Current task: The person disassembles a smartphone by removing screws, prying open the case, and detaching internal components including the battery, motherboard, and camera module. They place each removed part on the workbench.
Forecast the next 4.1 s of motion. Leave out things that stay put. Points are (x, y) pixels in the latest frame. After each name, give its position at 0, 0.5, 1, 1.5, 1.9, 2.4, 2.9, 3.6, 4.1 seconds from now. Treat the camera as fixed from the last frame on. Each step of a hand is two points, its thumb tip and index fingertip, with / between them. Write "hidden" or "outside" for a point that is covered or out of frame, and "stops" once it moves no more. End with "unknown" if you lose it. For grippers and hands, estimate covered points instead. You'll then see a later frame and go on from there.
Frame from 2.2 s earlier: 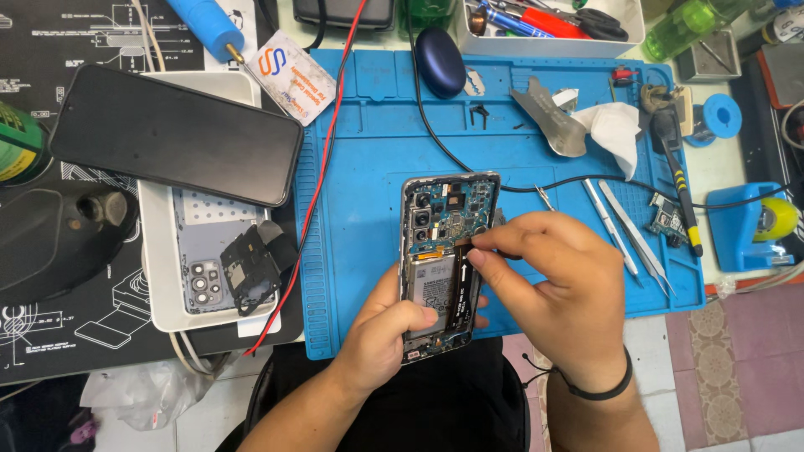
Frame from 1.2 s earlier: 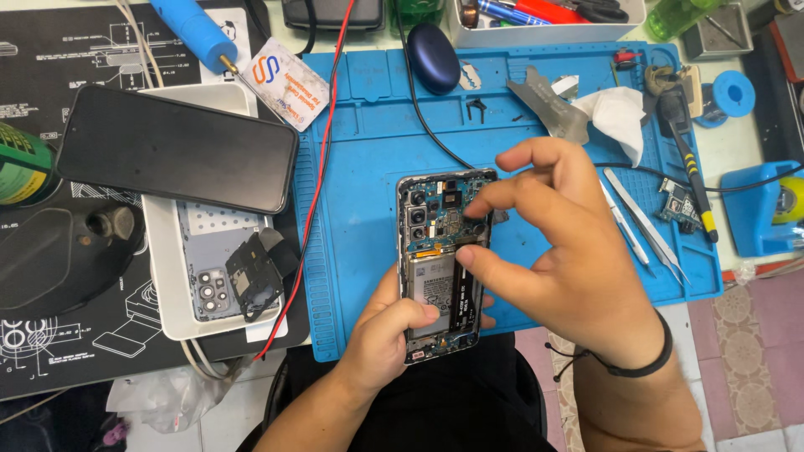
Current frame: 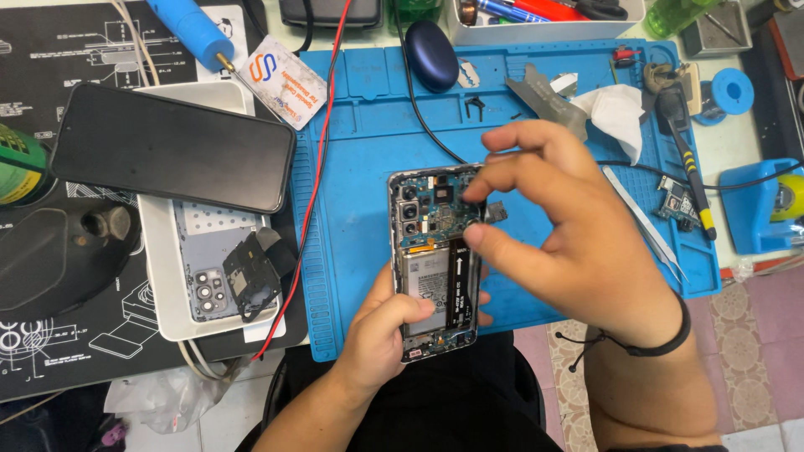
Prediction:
opened smartphone body: (436, 261) (407, 252) (384, 243) (398, 244) stops
silver precision screwdriver: hidden (573, 225) (566, 235) (466, 236) (463, 244) (458, 245) (460, 256) (447, 242) (449, 243)
blue-green phone motherboard: (445, 208) (408, 202) (379, 189) (399, 190) (401, 188) (401, 191) (398, 191) stops
left hand: (423, 303)/(450, 244) (410, 295)/(436, 233) (392, 288)/(403, 220) (399, 290)/(414, 223) (397, 287)/(415, 228) (397, 289)/(418, 231) (405, 290)/(417, 226) (392, 280)/(408, 231) (395, 282)/(408, 229)
right hand: (481, 237)/(486, 197) (579, 253)/(594, 227) (600, 261)/(614, 231) (505, 243)/(509, 216) (499, 249)/(506, 229) (489, 251)/(494, 232) (476, 280)/(498, 251) (464, 271)/(469, 217) (469, 270)/(468, 213)

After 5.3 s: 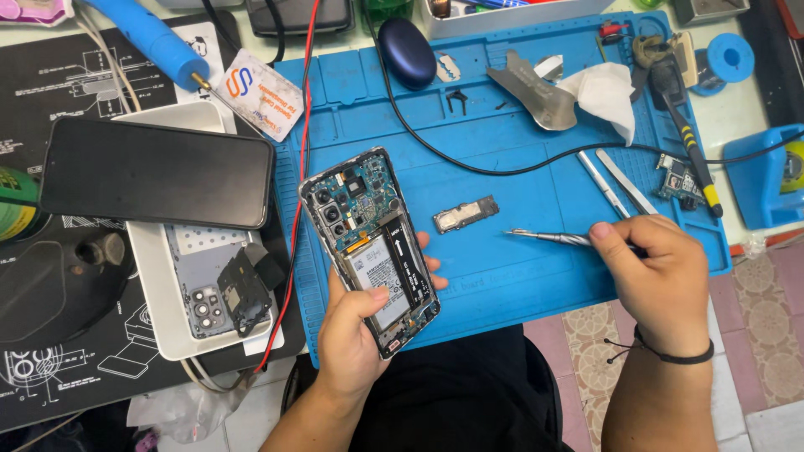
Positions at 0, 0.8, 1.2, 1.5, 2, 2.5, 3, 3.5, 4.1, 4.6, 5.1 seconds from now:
opened smartphone body: (372, 250) (375, 250) (392, 257) (398, 257) (417, 265) stops
silver precision screwdriver: (572, 239) (569, 243) (478, 179) (452, 186) (376, 185) stops
blue-green phone motherboard: (361, 197) (365, 196) (387, 200) (398, 202) (420, 219) (423, 220) (423, 221) (427, 221) (430, 221) stops
left hand: (378, 293)/(386, 224) (380, 293)/(389, 223) (387, 294)/(413, 228) (392, 296)/(419, 231) (409, 307)/(433, 245) (410, 307)/(433, 243) (408, 308)/(433, 244) (409, 306)/(433, 241) (406, 301)/(432, 243) stops
right hand: (593, 230)/(602, 240) (580, 257)/(586, 237) (494, 188)/(496, 170) (465, 186)/(465, 170) (444, 230)/(427, 211) (446, 233)/(429, 214) (443, 227)/(429, 211) (442, 234)/(430, 213) (424, 270)/(425, 212) (434, 259)/(436, 213) (429, 262)/(435, 214)

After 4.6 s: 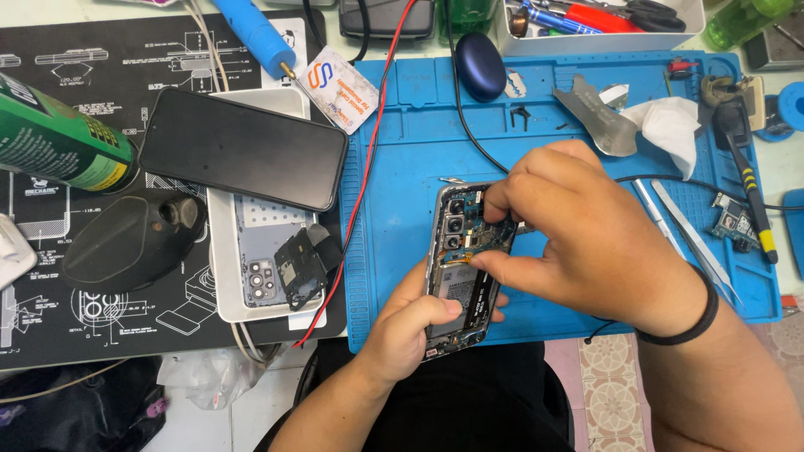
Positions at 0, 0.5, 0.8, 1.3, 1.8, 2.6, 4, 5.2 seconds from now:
opened smartphone body: (465, 270) (464, 270) (463, 270) (466, 273) (471, 276) (472, 295) (437, 312) (424, 292)
blue-green phone motherboard: (482, 231) (483, 230) (483, 231) (487, 240) (487, 247) (488, 276) hidden hidden
left hand: (446, 304)/(478, 254) (447, 301)/(479, 254) (446, 301)/(478, 254) (451, 304)/(486, 259) (449, 335)/(489, 275) (452, 356)/(486, 300) (492, 321)/(415, 263) (470, 299)/(394, 256)
right hand: (485, 264)/(496, 218) (480, 266)/(495, 219) (480, 266)/(493, 221) (486, 271)/(494, 222) (516, 271)/(553, 226) (498, 304)/(553, 214) (649, 179)/(677, 186) outside

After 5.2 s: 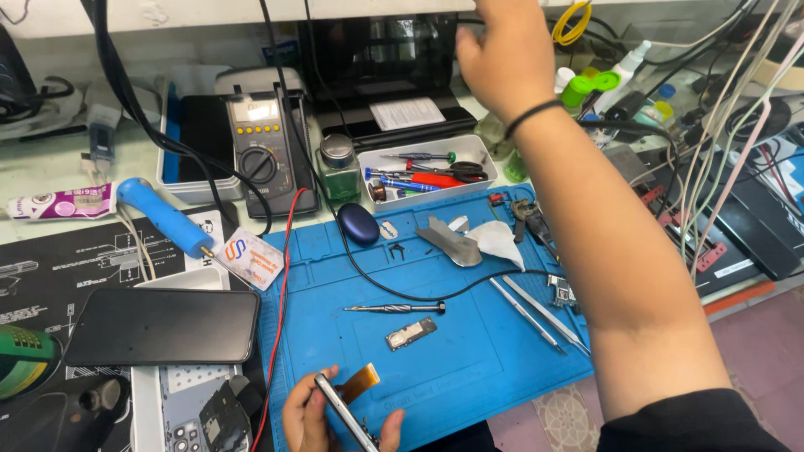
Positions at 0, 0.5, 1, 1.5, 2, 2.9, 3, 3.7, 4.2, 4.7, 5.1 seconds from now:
opened smartphone body: (348, 414) (354, 405) (380, 407) (384, 394) (388, 390) (386, 396) (382, 399) (382, 394) (385, 395) (395, 379) (404, 373)
left hand: (395, 410)/(312, 387) (396, 404)/(320, 382) (416, 414)/(338, 378) (420, 413)/(348, 372) (422, 416)/(353, 371) (419, 413)/(347, 375) (419, 413)/(345, 375) (413, 418)/(348, 372) (418, 417)/(352, 371) (422, 408)/(373, 356) (417, 408)/(407, 353)
right hand: (467, 34)/(475, 6) (512, 1)/outside (466, 49)/(479, 40) (394, 377)/(388, 369) (392, 381)/(379, 368) (391, 404)/(377, 390) (390, 406)/(373, 393) (446, 165)/(451, 163) unknown

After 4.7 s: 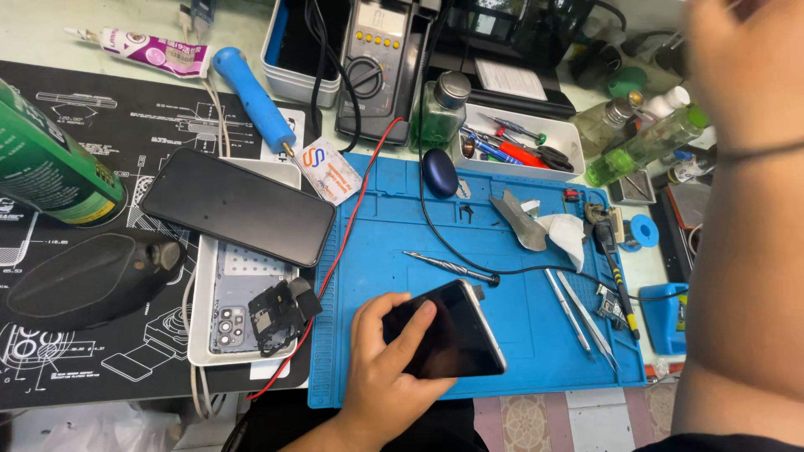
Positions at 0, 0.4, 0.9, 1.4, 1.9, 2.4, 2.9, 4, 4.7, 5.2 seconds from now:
opened smartphone body: (440, 333) (448, 330) (433, 332) (432, 329) (434, 330) (423, 347) (378, 331) (396, 336) stops
SIM tray with white card: hidden hidden hidden (504, 298) (506, 292) (448, 239) (388, 232) stops
blue-green phone motherboard: hidden hidden hidden hidden hidden hidden (383, 294) (403, 300) (409, 304) (413, 304)
left hand: (451, 368)/(432, 304) (446, 366)/(462, 312) (434, 366)/(465, 314) (431, 365)/(461, 309) (435, 373)/(455, 312) (437, 397)/(423, 321) (384, 361)/(405, 319) (399, 370)/(422, 325) (401, 367)/(421, 331) (401, 364)/(420, 328)
right hand: (652, 15)/outside (513, 295)/(504, 278) (504, 304)/(500, 292) (506, 296)/(493, 279) (516, 289)/(491, 281) (462, 238)/(453, 230) (395, 235)/(408, 224) (427, 332)/(414, 293) (420, 331)/(414, 294) (411, 336)/(419, 292)

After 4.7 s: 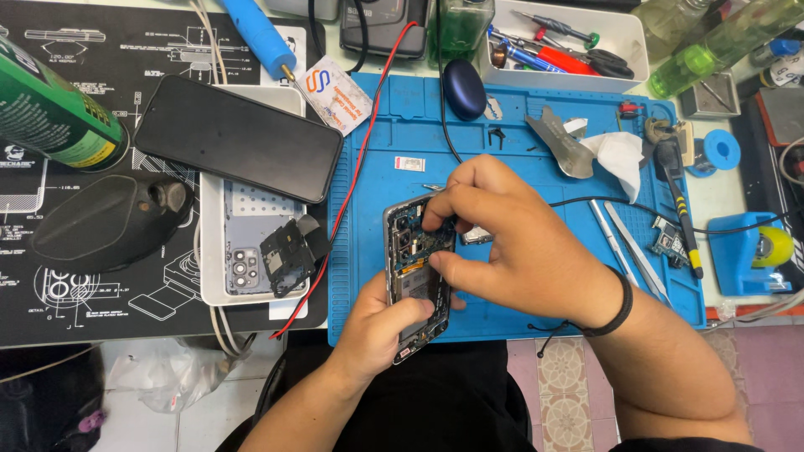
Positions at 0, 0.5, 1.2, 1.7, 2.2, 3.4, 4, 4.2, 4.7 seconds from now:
opened smartphone body: (420, 276) (420, 275) (420, 275) (424, 277) (426, 274) (435, 269) (441, 272) stops
blue-green phone motherboard: (425, 237) (429, 237) (434, 237) (435, 239) (439, 244) (506, 221) (516, 229) (517, 230) (527, 229)
left hand: (423, 305)/(444, 269) (423, 302)/(443, 266) (423, 299)/(447, 269) (425, 298)/(449, 271) (425, 297)/(449, 266) (439, 297)/(459, 261) (442, 302)/(460, 267) stops
right hand: (438, 267)/(430, 226) (429, 272)/(436, 224) (432, 272)/(436, 224) (435, 270)/(438, 225) (432, 269)/(443, 225) (495, 252)/(515, 211) (499, 254)/(529, 197) (495, 252)/(531, 204) (506, 250)/(548, 206)

